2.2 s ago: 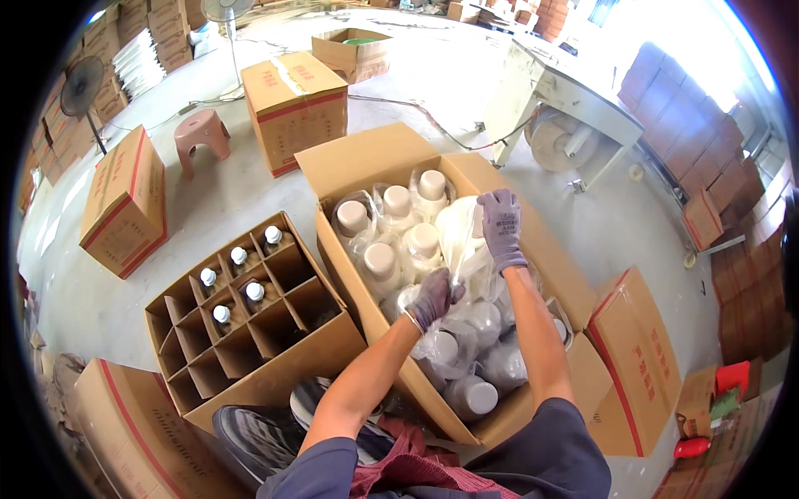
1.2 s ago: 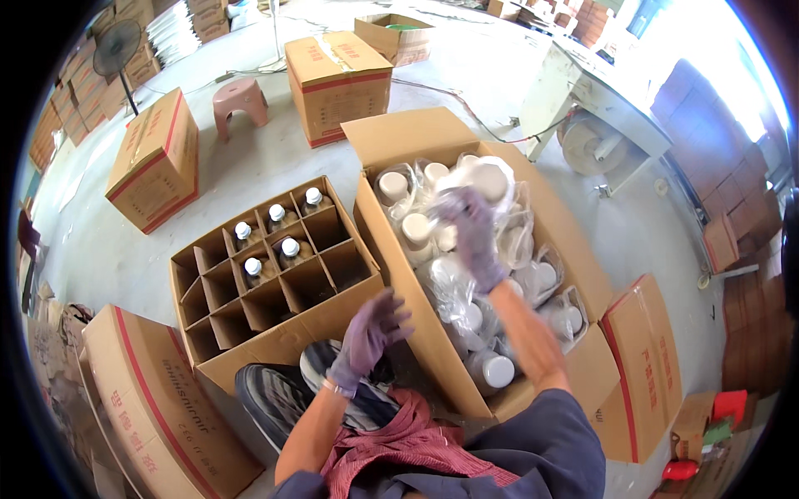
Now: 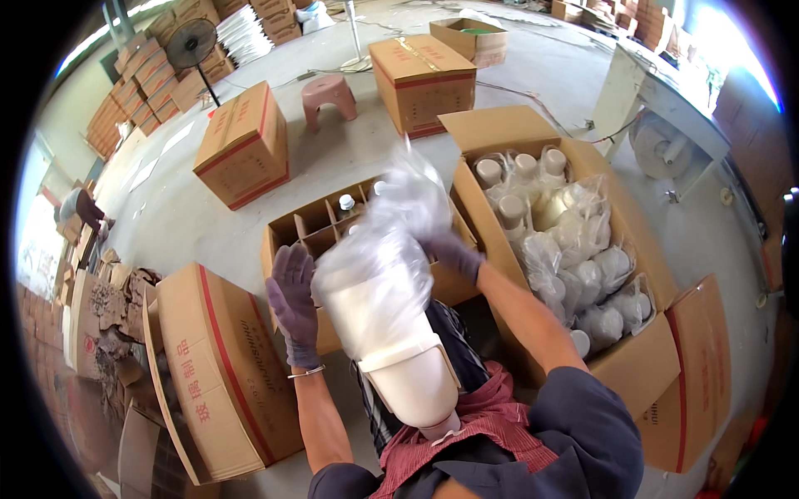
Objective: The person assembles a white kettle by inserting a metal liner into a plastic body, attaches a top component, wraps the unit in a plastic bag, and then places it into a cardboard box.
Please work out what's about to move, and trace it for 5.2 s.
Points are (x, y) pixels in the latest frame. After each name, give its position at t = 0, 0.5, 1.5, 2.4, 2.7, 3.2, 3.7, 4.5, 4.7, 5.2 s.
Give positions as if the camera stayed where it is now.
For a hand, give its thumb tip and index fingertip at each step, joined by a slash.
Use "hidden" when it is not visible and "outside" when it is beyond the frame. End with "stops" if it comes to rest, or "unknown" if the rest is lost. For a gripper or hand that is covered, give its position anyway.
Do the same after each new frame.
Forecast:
white plastic kettle body: (393, 343) (409, 337) (401, 332) (401, 332) (401, 332) (414, 341) (407, 337) (409, 342) (423, 354) (405, 355)
round beige kettle cap: (366, 266) (382, 266) (346, 240) (323, 224) (295, 232) (321, 285) (341, 245) (385, 272) (408, 289) (388, 278)
shiny silver liner: (392, 222) (392, 222) (392, 222) (372, 203) (361, 196) (393, 273) (393, 277) hidden hidden hidden
clear plastic bag: (390, 237) (421, 266) (466, 306) stops
left hand: (267, 280)/(289, 247) (336, 254)/(370, 250) (341, 236)/(336, 237) (344, 216)/(370, 205) (336, 227)/(362, 210) (348, 295)/(362, 272) (325, 256)/(321, 242) (377, 291)/(382, 279) (390, 323)/(394, 311) (388, 382)/(398, 353)
right hand: (404, 238)/(401, 222) (399, 267)/(382, 256) (373, 248)/(374, 214) (386, 238)/(362, 225) (385, 224)/(388, 162) (395, 265)/(381, 254) (387, 236)/(383, 232) (423, 289)/(412, 264) (440, 311)/(434, 287) (399, 294)/(401, 276)

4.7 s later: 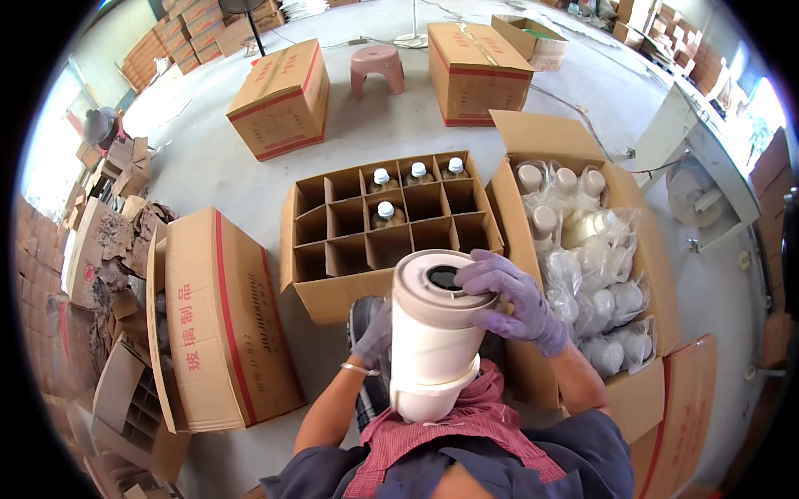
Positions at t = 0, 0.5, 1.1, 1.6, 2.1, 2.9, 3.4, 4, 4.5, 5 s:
white plastic kettle body: (434, 347) (420, 347) (410, 346) (412, 350) (422, 350) (430, 360) (431, 378) (384, 348) (384, 337) (384, 337)
round beige kettle cap: (442, 283) (419, 298) (394, 289) (402, 289) (414, 296) (423, 317) (436, 351) (376, 285) (389, 261) (389, 261)
clear plastic bag: (479, 306) (479, 306) (479, 306) (479, 306) (479, 306) (479, 306) (479, 306) (479, 306) (445, 301) (440, 273)
left hand: (406, 308)/(412, 296) (397, 370)/(412, 342) (434, 371)/(448, 344) (440, 369)/(451, 344) (433, 381)/(443, 353) (393, 372)/(401, 345) (386, 377)/(392, 354) (339, 336)/(359, 342) (388, 279)/(387, 267) (396, 276)/(393, 255)
right hand: (469, 312)/(469, 287) (433, 286)/(436, 267) (426, 266)/(426, 257) (413, 271)/(421, 255) (439, 287)/(426, 256) (445, 296)/(435, 281) (452, 331)/(460, 313) (430, 240)/(452, 237) (432, 300)/(439, 295) (447, 245)/(456, 244)

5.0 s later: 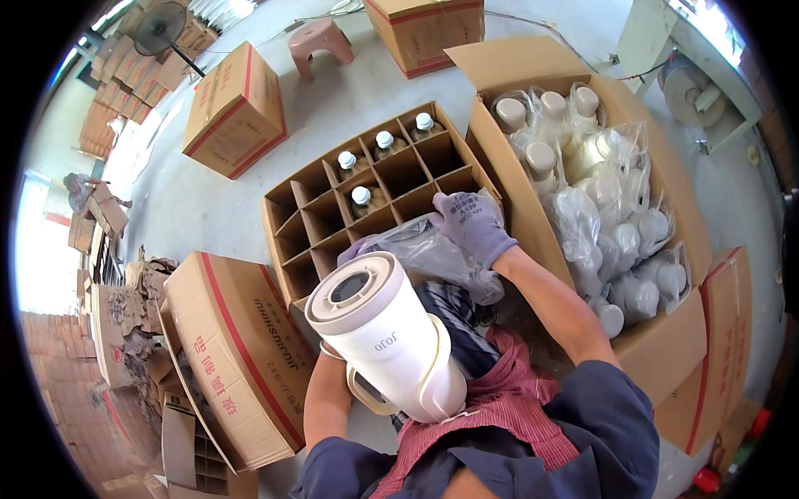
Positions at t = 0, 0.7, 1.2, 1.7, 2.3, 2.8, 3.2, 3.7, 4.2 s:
white plastic kettle body: (390, 347) (405, 372) (406, 380) (406, 380) (406, 380) (406, 380) (412, 328) (482, 274) (612, 162)
round beige kettle cap: (352, 291) (389, 323) (396, 287) (396, 287) (396, 287) (396, 287) (379, 249) (478, 369) hidden
clear plastic bag: (434, 253) (518, 328) (471, 333) (432, 344) (494, 293) (445, 264) (376, 299) (481, 278) (623, 171)
left hand: (386, 272)/(378, 248) (400, 298)/(406, 279) (367, 265)/(382, 246) (330, 337)/(314, 310) (447, 337)/(446, 309) (407, 342)/(405, 324) (402, 417)/(410, 408) (461, 313)/(459, 291) (574, 191)/(587, 189)
right hand: (434, 220)/(443, 215) (394, 330)/(376, 306) (408, 239)/(428, 219) (485, 311)/(476, 309) (467, 233)/(464, 236) (478, 262)/(471, 264) (497, 389)/(491, 387) (507, 396)/(510, 392) (612, 134)/(614, 125)

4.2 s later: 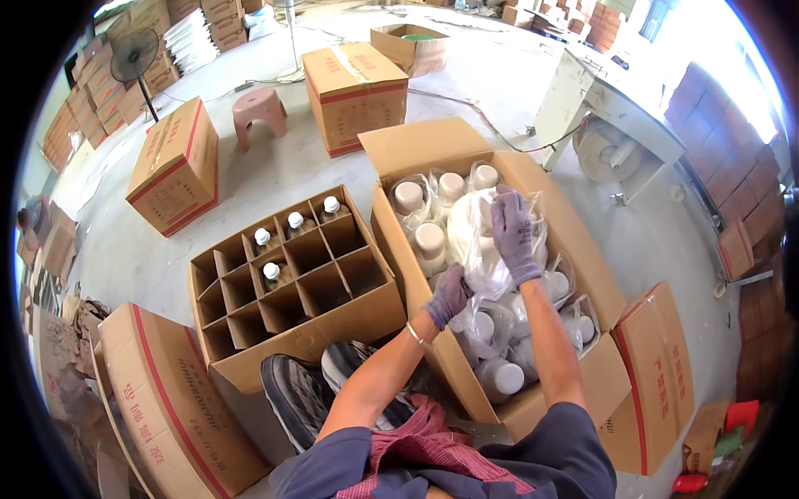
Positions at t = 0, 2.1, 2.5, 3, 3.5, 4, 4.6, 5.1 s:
white plastic kettle body: (431, 246) (325, 384) (310, 394) (301, 388) (305, 393) (305, 393) (305, 393) (316, 396)
round beige kettle cap: hidden (293, 307) (277, 323) (265, 328) (258, 315) (220, 301) (207, 306) (210, 340)
shiny silver liner: (273, 276) (273, 276) (273, 276) (273, 276) (273, 276) (268, 281) (253, 275) (269, 296)
clear plastic bag: (431, 253) (295, 288) (381, 343) stops
left hand: (460, 265)/(474, 262) (193, 340)/(210, 306) (237, 306)/(273, 298) (237, 359)/(235, 322) (242, 332)/(226, 294) (213, 303)/(210, 303) (227, 298)/(246, 278) (255, 342)/(256, 316)
right hand: (489, 210)/(491, 201) (337, 293)/(333, 284) (297, 324)/(286, 311) (303, 302)/(303, 278) (282, 289)/(271, 288) (264, 290)/(265, 265) (250, 299)/(227, 282) (266, 318)/(276, 249)

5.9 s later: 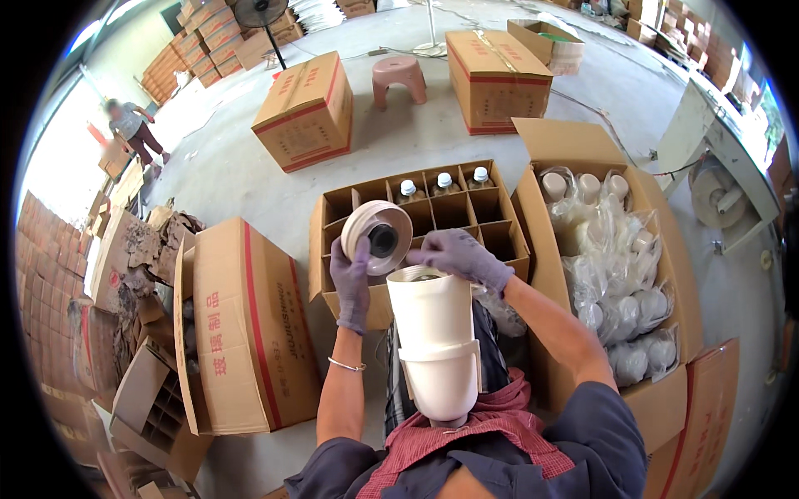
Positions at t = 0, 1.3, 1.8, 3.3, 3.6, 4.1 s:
white plastic kettle body: (436, 346) (468, 351) (444, 353) (424, 406) stops
round beige kettle cap: (377, 237) (486, 277) (442, 272) (416, 367) (412, 350) (413, 361)
left hand: (366, 241)/(363, 229) (447, 366)/(448, 334) (478, 387)/(484, 354) (423, 356)/(409, 342) (393, 354)/(409, 333) (410, 353)/(399, 336)
right hand: (424, 257)/(432, 252) (477, 299)/(492, 281) (450, 286)/(452, 267) (434, 409)/(444, 350) (433, 398)/(443, 349) (443, 404)/(445, 356)

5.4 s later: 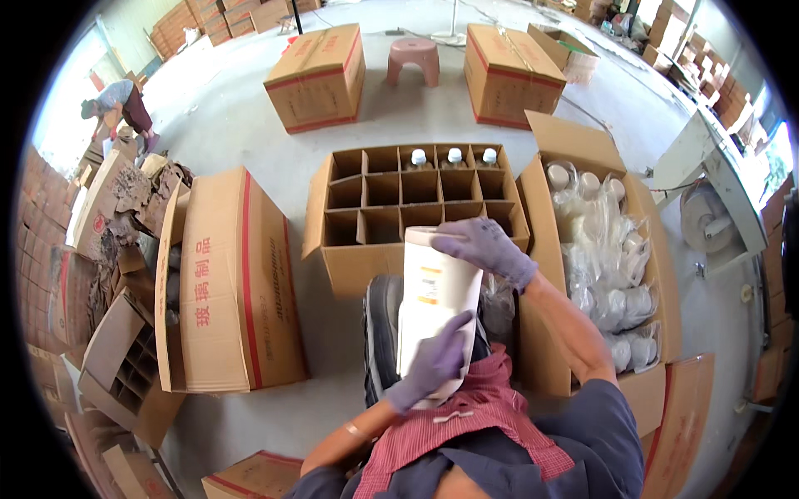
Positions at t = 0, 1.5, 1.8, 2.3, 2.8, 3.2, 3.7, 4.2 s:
white plastic kettle body: (438, 314) (431, 296) (440, 306) (456, 309) (455, 301) (444, 307) (533, 274) (586, 234)
round beige kettle cap: (437, 237) (419, 235) (432, 252) (457, 263) (458, 241) (451, 239) (498, 369) hidden
clear plastic bag: (497, 306) (501, 264) (496, 269) (508, 279) (458, 268) (460, 276) (538, 259) (580, 242)
left hand: (461, 341)/(466, 313) (428, 232)/(427, 216) (417, 275)/(404, 245) (440, 279)/(428, 245) (422, 274)/(406, 231) (397, 373)/(393, 345) (486, 275)/(491, 261) (565, 262)/(570, 260)
right hand: (435, 246)/(437, 236) (462, 206)/(452, 207) (456, 245)/(439, 231) (456, 256)/(473, 246) (508, 285)/(514, 283) (469, 404)/(467, 393) (492, 393)/(504, 365) (587, 225)/(586, 217)

